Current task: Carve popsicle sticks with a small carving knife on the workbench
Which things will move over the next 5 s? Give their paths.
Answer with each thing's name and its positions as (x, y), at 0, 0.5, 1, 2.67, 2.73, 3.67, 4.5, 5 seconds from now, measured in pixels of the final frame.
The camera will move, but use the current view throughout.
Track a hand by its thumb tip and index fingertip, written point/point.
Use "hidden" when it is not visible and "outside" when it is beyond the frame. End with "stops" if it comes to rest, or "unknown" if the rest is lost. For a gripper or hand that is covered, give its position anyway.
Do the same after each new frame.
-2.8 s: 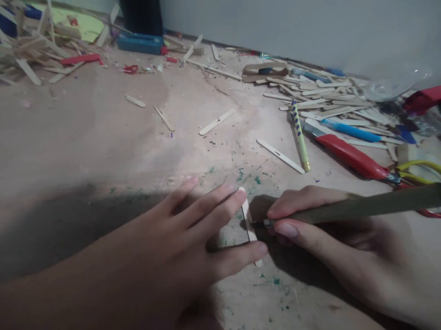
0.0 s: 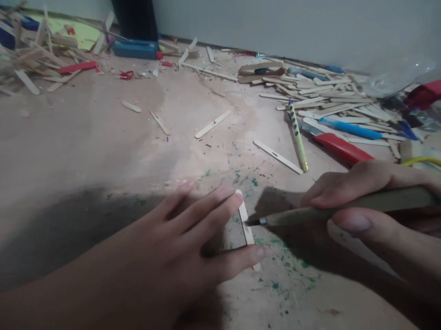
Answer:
olive-handled carving knife: (348, 208) (331, 204) (335, 205) hidden (356, 221) hidden (351, 216) (347, 218)
left hand: (206, 308)/(262, 254) (209, 313)/(263, 252) outside/(262, 251) (230, 326)/(262, 250) (232, 327)/(260, 248) outside/(262, 252) (226, 328)/(263, 253) outside/(263, 252)
right hand: (312, 209)/(329, 196) (323, 209)/(320, 198) (322, 197)/(315, 208) unknown

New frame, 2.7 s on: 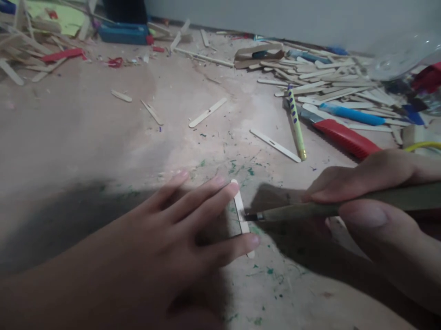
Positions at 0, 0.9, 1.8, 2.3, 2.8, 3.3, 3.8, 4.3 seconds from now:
olive-handled carving knife: (348, 205) hidden (343, 201) (339, 203) (336, 205) (380, 246) (381, 235) (396, 232)
left hand: (227, 310)/(255, 237) (225, 313)/(256, 241) (221, 312)/(257, 241) (224, 318)/(258, 240) (222, 317)/(258, 241) (218, 312)/(253, 239) (223, 318)/(257, 239) (217, 311)/(255, 238)

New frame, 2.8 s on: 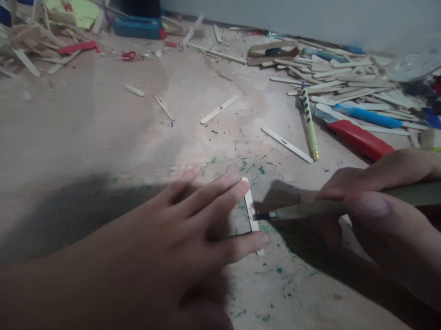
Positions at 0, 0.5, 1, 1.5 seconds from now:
olive-handled carving knife: (355, 204) (403, 247) (406, 236) (421, 234)
right hand: (336, 200)/(327, 211) (315, 235)/(340, 243) (332, 213)/(338, 238) (335, 221)/(341, 230)

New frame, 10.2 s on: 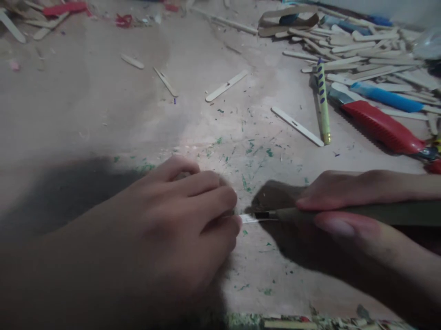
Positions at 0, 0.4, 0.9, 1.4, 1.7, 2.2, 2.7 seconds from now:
olive-handled carving knife: (358, 214) (369, 200) (358, 182) (367, 200) (362, 193) (363, 196) (384, 188)
wooden popsicle stick: (243, 219) (249, 218) (250, 216) (249, 216) (249, 216) (248, 217) (251, 220)
left hand: (224, 218)/(219, 237) (217, 220)/(230, 232) (226, 223)/(224, 235) (230, 222)/(222, 235) (225, 220)/(221, 237) (234, 220)/(226, 233) (238, 231)/(221, 244)
right hand: (307, 212)/(306, 206) (314, 252)/(297, 199) (309, 223)/(285, 200) (299, 197)/(289, 197) (296, 201)/(292, 199) (298, 195)/(287, 197) (307, 181)/(299, 204)

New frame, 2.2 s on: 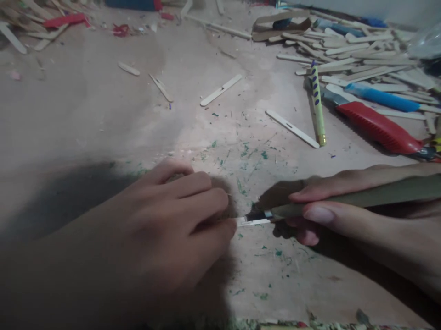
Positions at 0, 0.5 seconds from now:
olive-handled carving knife: (351, 201) (370, 194)
left hand: (227, 226)/(222, 238) (231, 237)/(217, 250)
right hand: (287, 201)/(281, 202) (295, 187)/(292, 208)

